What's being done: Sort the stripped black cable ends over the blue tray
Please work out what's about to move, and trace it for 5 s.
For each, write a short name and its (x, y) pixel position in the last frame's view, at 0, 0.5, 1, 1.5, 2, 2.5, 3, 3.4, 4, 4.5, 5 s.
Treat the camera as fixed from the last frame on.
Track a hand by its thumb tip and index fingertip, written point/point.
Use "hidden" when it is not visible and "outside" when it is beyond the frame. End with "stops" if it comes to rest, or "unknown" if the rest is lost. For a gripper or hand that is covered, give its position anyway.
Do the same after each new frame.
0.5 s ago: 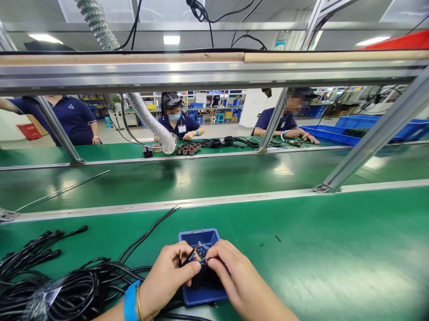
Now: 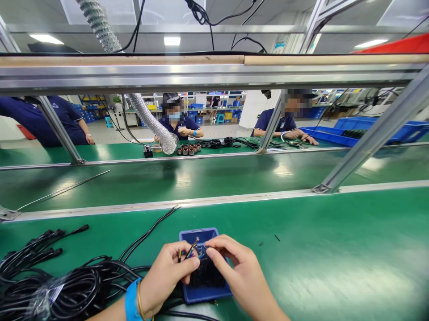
bunch of black cables with stripped ends: (187, 254) (184, 253) (183, 252) (183, 254) (186, 256) (186, 256) (180, 251) (177, 242) (186, 247) (181, 249) (183, 250)
left hand: (204, 258)/(197, 264) (202, 253)/(198, 262) (200, 251)/(196, 256) (201, 253)/(197, 260) (204, 258)/(197, 267) (202, 257)/(197, 267) (199, 266)/(190, 255) (195, 251)/(187, 247) (198, 251)/(194, 256) (195, 256)/(191, 260) (203, 256)/(197, 262)
right hand: (208, 249)/(204, 251) (213, 247)/(201, 246) (199, 262)/(200, 264) (208, 245)/(200, 245) (214, 248)/(206, 251) (212, 252)/(203, 253) (205, 257)/(199, 258) (203, 296)/(204, 299) (202, 258)/(201, 263) (208, 250)/(205, 256) (207, 246)/(200, 244)

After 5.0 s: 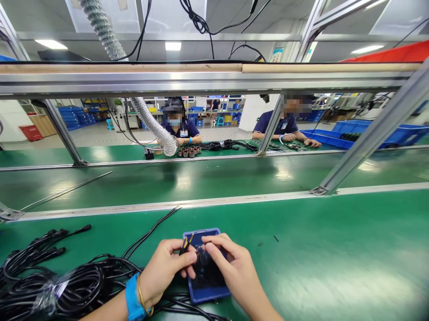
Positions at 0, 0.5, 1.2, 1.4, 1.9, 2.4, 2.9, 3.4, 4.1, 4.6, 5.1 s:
bunch of black cables with stripped ends: (184, 248) (186, 250) (185, 248) (186, 249) (188, 252) (188, 252) (182, 249) (191, 255) (189, 250) stops
left hand: (203, 253)/(197, 260) (203, 254)/(197, 262) (199, 249)/(197, 253) (201, 252)/(198, 257) (205, 259)/(199, 263) (203, 257)/(198, 261) (194, 261)/(190, 254) (197, 277)/(195, 260) (201, 251)/(198, 259) stops
right hand: (207, 244)/(201, 242) (205, 248)/(196, 251) (202, 261)/(199, 262) (209, 252)/(208, 256) (206, 245)/(203, 251) (203, 246)/(197, 255) (202, 271)/(197, 272) (201, 265)/(201, 264) (197, 263)/(198, 264) (206, 242)/(201, 246) (205, 246)/(200, 251)

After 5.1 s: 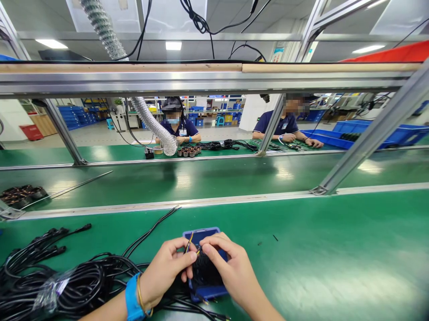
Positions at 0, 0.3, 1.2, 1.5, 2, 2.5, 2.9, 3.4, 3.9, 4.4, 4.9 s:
left hand: (201, 251)/(197, 257) (198, 245)/(195, 252) (201, 251)/(197, 261) (202, 252)/(197, 262) (202, 252)/(197, 264) (203, 258)/(194, 254) (200, 262)/(193, 257) (196, 267)/(192, 260) (200, 256)/(193, 255) (195, 255)/(191, 257) (199, 261)/(195, 262)
right hand: (204, 245)/(199, 249) (202, 246)/(198, 249) (210, 239)/(203, 231) (209, 241)/(201, 233) (207, 242)/(199, 242) (203, 251)/(200, 252) (201, 261)/(197, 266) unknown

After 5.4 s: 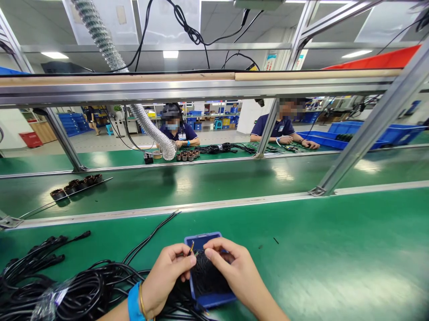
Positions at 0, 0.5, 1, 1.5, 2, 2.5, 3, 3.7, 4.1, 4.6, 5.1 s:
small black sleeve: hidden hidden hidden (248, 240) (238, 234) stops
left hand: (200, 256)/(195, 264) (201, 258)/(196, 260) (202, 265)/(196, 270) (204, 264)/(197, 271) (203, 262)/(197, 270) (202, 264)/(197, 269) (203, 265)/(197, 269) (196, 265)/(194, 262) (196, 264)/(191, 269) (200, 254)/(197, 263) (201, 253)/(196, 260)
right hand: (205, 250)/(203, 254) (203, 253)/(197, 255) (205, 250)/(201, 251) (246, 233)/(244, 236) (202, 269)/(205, 273) (207, 251)/(200, 246) (207, 251)/(201, 247) (203, 257)/(194, 256) (202, 270)/(196, 272) (203, 266)/(203, 270) (208, 248)/(206, 258)

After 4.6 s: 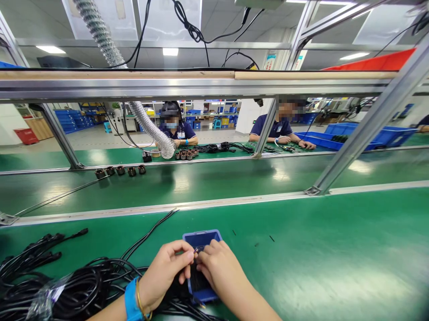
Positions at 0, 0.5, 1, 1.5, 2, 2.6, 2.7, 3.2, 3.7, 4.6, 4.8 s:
bunch of black cables with stripped ends: (192, 254) (191, 253) (193, 258) (190, 255) (193, 256) (196, 262) (196, 262) (194, 259) (196, 262) (193, 258) (192, 263)
left hand: (198, 251)/(194, 260) (198, 250)/(193, 257) (201, 254)/(196, 265) (195, 252)/(192, 264) (197, 255)/(192, 267) (204, 260)/(198, 269) (204, 261)/(198, 269) (202, 260)/(195, 265) (202, 263)/(197, 269) (200, 261)/(194, 255) (200, 264)/(193, 257)
right hand: (200, 263)/(200, 266) (205, 245)/(204, 255) (204, 246)/(203, 256) (205, 243)/(201, 248) (204, 248)/(201, 250) (207, 247)/(203, 249) (205, 247)/(202, 249) (205, 244)/(200, 247) (204, 248)/(199, 254) (204, 261)/(198, 261) (200, 263)/(194, 259)

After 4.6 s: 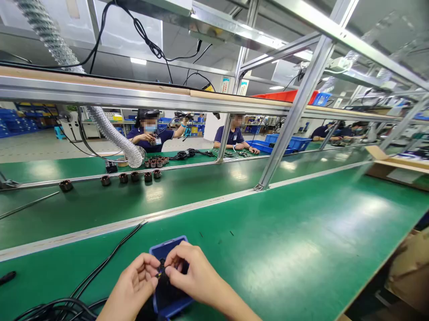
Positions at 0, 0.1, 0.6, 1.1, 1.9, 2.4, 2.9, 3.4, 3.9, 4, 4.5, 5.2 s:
bunch of black cables with stripped ends: (158, 273) (157, 279) (160, 287) hidden hidden hidden hidden hidden hidden hidden hidden hidden
pair of thin black cables: (115, 251) (115, 251) (115, 251) (123, 234) (156, 260) (153, 265) (153, 267) (153, 265) (154, 268) stops
left hand: (165, 274)/(160, 269) (165, 278)/(158, 272) (156, 282)/(154, 266) (114, 252)/(117, 237) (168, 255)/(167, 263) (164, 263)/(162, 269) (165, 267)/(162, 271) (163, 262)/(160, 269) (165, 266)/(163, 274) (165, 266)/(163, 273) (165, 267)/(162, 273) (168, 272)/(164, 279)
right hand: (170, 273)/(163, 274) (166, 276)/(159, 274) (160, 291)/(159, 290) unknown

